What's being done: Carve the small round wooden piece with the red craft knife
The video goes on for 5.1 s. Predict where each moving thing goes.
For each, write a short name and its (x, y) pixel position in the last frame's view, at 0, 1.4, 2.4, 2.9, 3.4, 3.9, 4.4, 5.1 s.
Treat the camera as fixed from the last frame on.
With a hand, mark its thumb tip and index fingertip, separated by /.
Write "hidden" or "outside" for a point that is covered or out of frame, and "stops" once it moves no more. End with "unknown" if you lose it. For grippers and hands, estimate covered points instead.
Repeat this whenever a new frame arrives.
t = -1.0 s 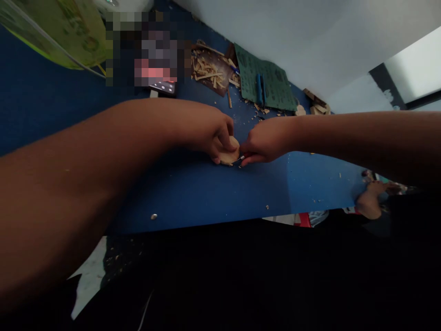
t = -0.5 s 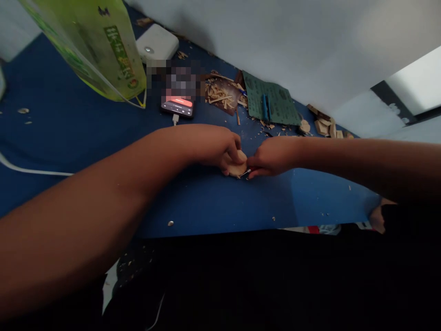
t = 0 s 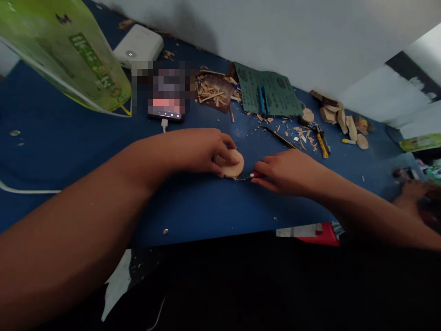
small round wooden disc: (232, 164) (232, 163) (232, 163) (232, 163) (231, 163) (229, 154) (229, 146) (229, 154)
red craft knife: (259, 175) (259, 182) (256, 169) (255, 165) (263, 176) (261, 178) (264, 176) (257, 167)
left hand: (223, 171)/(236, 167) (221, 171)/(238, 164) (224, 172)/(235, 168) (221, 171)/(238, 166) (220, 172)/(238, 163) (225, 166)/(242, 146) (226, 161)/(241, 132) (228, 166)/(242, 151)
right hand: (255, 181)/(265, 177) (257, 186)/(247, 180) (254, 176)/(248, 174) (253, 173)/(248, 172) (263, 181)/(265, 178) (262, 180)/(263, 180) (266, 179)/(254, 177) (260, 172)/(249, 166)

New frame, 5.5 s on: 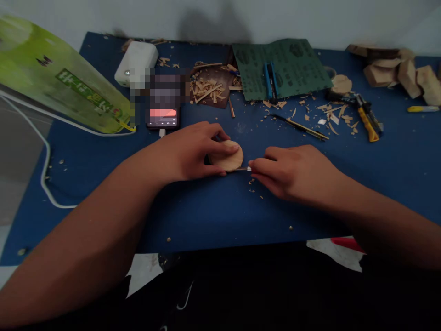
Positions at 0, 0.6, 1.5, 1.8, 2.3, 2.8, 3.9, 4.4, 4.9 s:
red craft knife: (259, 169) (254, 164) (258, 162) (260, 163) (259, 159) (257, 155) (268, 165) (264, 166) (259, 168)
right hand: (259, 173)/(259, 172) (261, 162)/(259, 164) (258, 164)/(262, 157) (258, 168)/(266, 164) (250, 167)/(267, 156) (252, 162)/(257, 151) (255, 172)/(274, 169) (250, 172)/(271, 173) (242, 173)/(271, 180)

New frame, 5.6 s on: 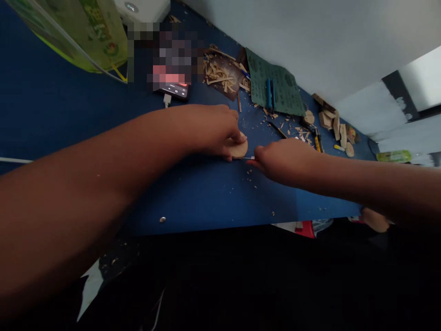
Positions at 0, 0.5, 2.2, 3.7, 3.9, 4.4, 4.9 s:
small round wooden disc: (237, 146) (238, 148) hidden (246, 143) (247, 142) (250, 144) (235, 144)
red craft knife: (258, 159) (258, 157) (268, 152) (268, 161) (269, 160) (287, 149) (267, 158)
right hand: (249, 164)/(261, 162) (256, 159)/(264, 158) (262, 158)/(271, 150) (267, 163)/(263, 156) (268, 162)/(265, 154) (278, 149)/(279, 142) (264, 161)/(256, 148)

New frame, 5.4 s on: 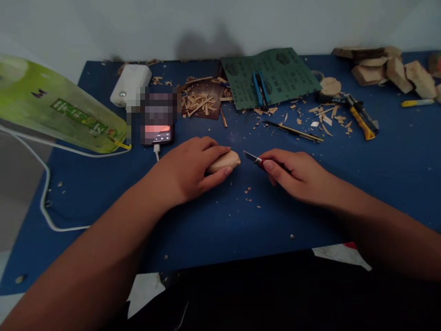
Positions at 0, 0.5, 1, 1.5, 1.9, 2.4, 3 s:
small round wooden disc: (224, 163) (227, 160) (225, 159) (221, 165) (226, 167) (228, 181) (233, 176)
red craft knife: (263, 164) (272, 160) (270, 161) (275, 160) (276, 159) (275, 161) (277, 165)
left hand: (229, 172)/(232, 153) (232, 169)/(230, 150) (231, 167)/(229, 151) (224, 152)/(215, 161) (234, 176)/(226, 164) (231, 200)/(240, 159) (225, 194)/(244, 172)
right hand: (263, 166)/(256, 164) (264, 161)/(261, 164) (265, 162)/(260, 163) (266, 163)/(262, 162) (266, 163)/(265, 163) (267, 171)/(266, 157) (269, 174)/(265, 163)

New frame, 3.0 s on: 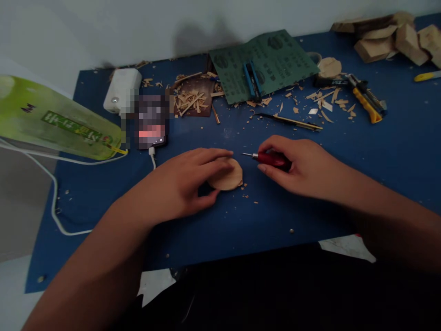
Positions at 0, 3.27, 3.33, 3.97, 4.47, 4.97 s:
small round wooden disc: (225, 174) (233, 176) (231, 176) (235, 174) (228, 176) (225, 179)
red craft knife: (271, 159) (249, 179) (250, 179) (246, 173) (243, 169) (239, 167)
left hand: (218, 193)/(237, 169) (225, 181)/(234, 171) (223, 183)/(233, 172) (228, 182)/(238, 169) (217, 183)/(223, 178) (220, 183)/(217, 184)
right hand: (263, 169)/(259, 158) (244, 182)/(254, 181) (244, 182)/(254, 180) unknown

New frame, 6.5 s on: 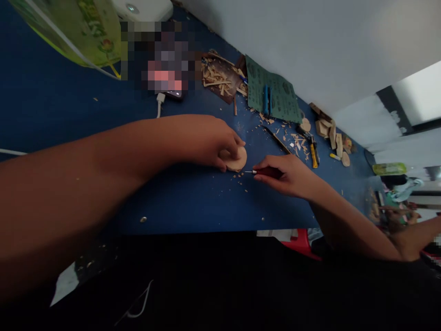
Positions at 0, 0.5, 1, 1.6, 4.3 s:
red craft knife: (266, 172) (259, 182) (260, 176) (259, 177) (254, 162)
left hand: (222, 164)/(228, 162) (224, 163)/(242, 159) (223, 163)/(238, 160) (223, 162)/(238, 160) (223, 165)/(232, 164)
right hand: (257, 181)/(256, 174) (257, 187)/(250, 182) (257, 180)/(251, 172) (257, 182)/(250, 174) (253, 165)/(257, 166)

